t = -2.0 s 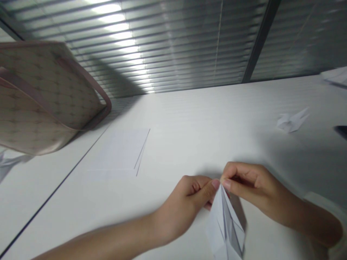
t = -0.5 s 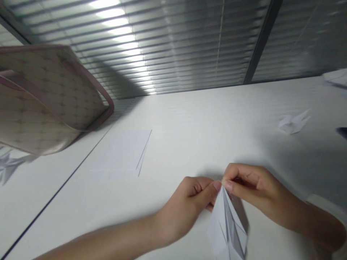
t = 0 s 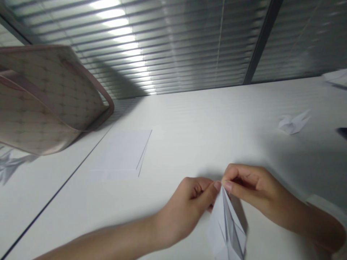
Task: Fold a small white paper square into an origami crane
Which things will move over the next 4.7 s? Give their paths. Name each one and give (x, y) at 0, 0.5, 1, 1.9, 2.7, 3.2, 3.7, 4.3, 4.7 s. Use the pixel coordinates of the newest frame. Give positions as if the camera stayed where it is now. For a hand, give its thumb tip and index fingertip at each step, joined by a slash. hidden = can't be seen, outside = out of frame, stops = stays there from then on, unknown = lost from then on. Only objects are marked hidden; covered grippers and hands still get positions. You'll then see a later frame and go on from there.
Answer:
partly folded white origami paper: (227, 226) (228, 227) (220, 224) (205, 169) (212, 170) (212, 168) stops
left hand: (223, 184)/(213, 209) (226, 183)/(211, 207) (229, 188)/(213, 207) (195, 179)/(206, 174) (207, 186)/(212, 181) (205, 175)/(207, 178) (206, 173)/(202, 181) stops
right hand: (222, 184)/(226, 194) (221, 183)/(229, 194) (219, 174)/(225, 185) (235, 178)/(226, 154) (226, 180)/(222, 182) (225, 171)/(223, 176) (227, 171)/(227, 174) (228, 171)/(227, 174) (231, 170)/(234, 175)

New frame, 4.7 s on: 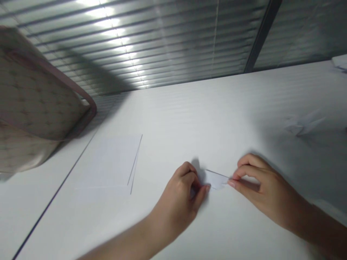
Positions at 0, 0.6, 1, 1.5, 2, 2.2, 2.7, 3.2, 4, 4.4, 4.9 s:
left hand: (205, 186)/(201, 196) (205, 185)/(201, 196) (205, 185)/(201, 196) (205, 185)/(200, 195) (205, 184)/(200, 195) (205, 184)/(200, 195) (205, 185)/(200, 195) (204, 188)/(203, 195) (209, 189)/(211, 193) (209, 183)/(206, 193) (209, 183)/(203, 193)
right hand: (233, 180)/(237, 186) (234, 176)/(237, 184) (235, 177)/(237, 185) (234, 177)/(236, 183) (234, 173)/(239, 179) (236, 171)/(237, 180) (239, 178)/(239, 183) (236, 181)/(237, 185) (234, 180)/(234, 186) (233, 178)/(236, 188) (236, 175)/(237, 184)

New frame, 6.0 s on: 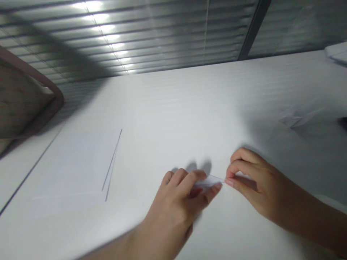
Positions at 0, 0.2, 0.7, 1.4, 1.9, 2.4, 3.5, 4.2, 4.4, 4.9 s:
left hand: (198, 195)/(225, 186) (200, 196)/(222, 184) (200, 195)/(221, 185) (199, 197)/(221, 186) (203, 198)/(221, 185) (202, 199)/(219, 185) stops
right hand: (232, 176)/(232, 185) (231, 176)/(233, 185) (229, 172)/(233, 182) (232, 177)/(230, 185) (231, 177)/(234, 182) (230, 175)/(232, 177) (231, 168)/(232, 175) (225, 175)/(230, 179) (228, 170)/(231, 176) (226, 174)/(230, 179)

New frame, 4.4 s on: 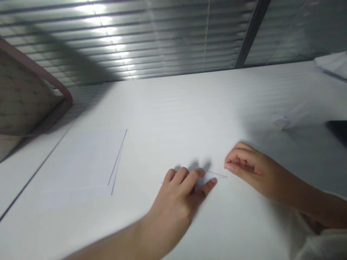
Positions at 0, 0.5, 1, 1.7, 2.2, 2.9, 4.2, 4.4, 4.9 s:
partly folded white origami paper: (203, 179) (203, 180) (204, 177) (199, 176) (194, 179) (193, 179) (190, 177) (192, 172) (202, 193)
left hand: (202, 191)/(217, 180) (201, 191)/(215, 179) (193, 184)/(207, 173) (191, 182)/(194, 184) (202, 214)/(209, 192) (193, 220)/(200, 189) (187, 223)/(196, 201) (201, 222)/(203, 189) (191, 203)/(208, 181)
right hand: (226, 167)/(228, 173) (223, 171)/(228, 176) (221, 173)/(224, 175) (208, 178)/(213, 183) (210, 177)/(211, 180) (207, 178)/(211, 180) (208, 177)/(209, 182) (212, 186)/(192, 177) (214, 199)/(204, 191)

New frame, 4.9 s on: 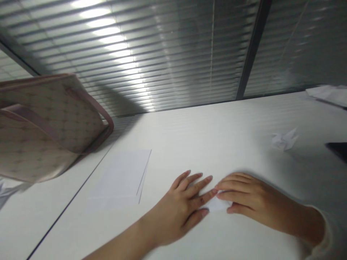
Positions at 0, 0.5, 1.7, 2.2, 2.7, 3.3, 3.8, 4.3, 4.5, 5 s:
partly folded white origami paper: (216, 204) (219, 198) (221, 196) (221, 198) (222, 199) (222, 194) (221, 194) stops
left hand: (207, 213)/(220, 194) (207, 223)/(214, 219) unknown
right hand: (227, 210)/(217, 202) (232, 207)/(223, 207) (233, 206)/(225, 209) (239, 211)/(227, 210) (239, 208)/(227, 210) (228, 196)/(229, 204) (226, 194)/(231, 199) (226, 190)/(231, 196) (226, 189)/(229, 196) (225, 189)/(224, 194)

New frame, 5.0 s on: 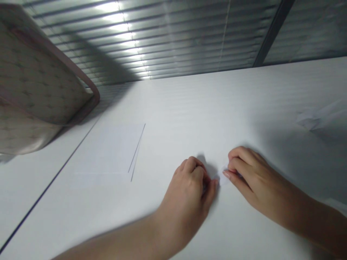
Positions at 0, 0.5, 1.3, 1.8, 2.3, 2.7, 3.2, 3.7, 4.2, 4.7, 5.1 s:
partly folded white origami paper: (222, 174) (223, 170) (223, 171) (225, 170) (225, 170) (225, 168) (229, 169) (222, 167) (229, 165) (229, 165) (227, 167)
left hand: (214, 180)/(210, 190) (216, 186)/(221, 179) (222, 194)/(225, 185) (224, 202)/(224, 194) (221, 202)/(224, 192) (223, 203)/(225, 191) (221, 200)/(226, 190) (211, 192)/(221, 184) (214, 178)/(217, 180) (211, 174)/(212, 181) (211, 175)/(211, 184)
right hand: (228, 171)/(226, 175) (229, 170)/(226, 174) (231, 168)/(227, 174) (230, 168)/(237, 175) (232, 167)/(236, 171) (236, 177)/(227, 175) (260, 194)/(240, 192) (233, 186)/(213, 166) (234, 191)/(219, 166) (233, 191)/(216, 168) (232, 200)/(216, 174)

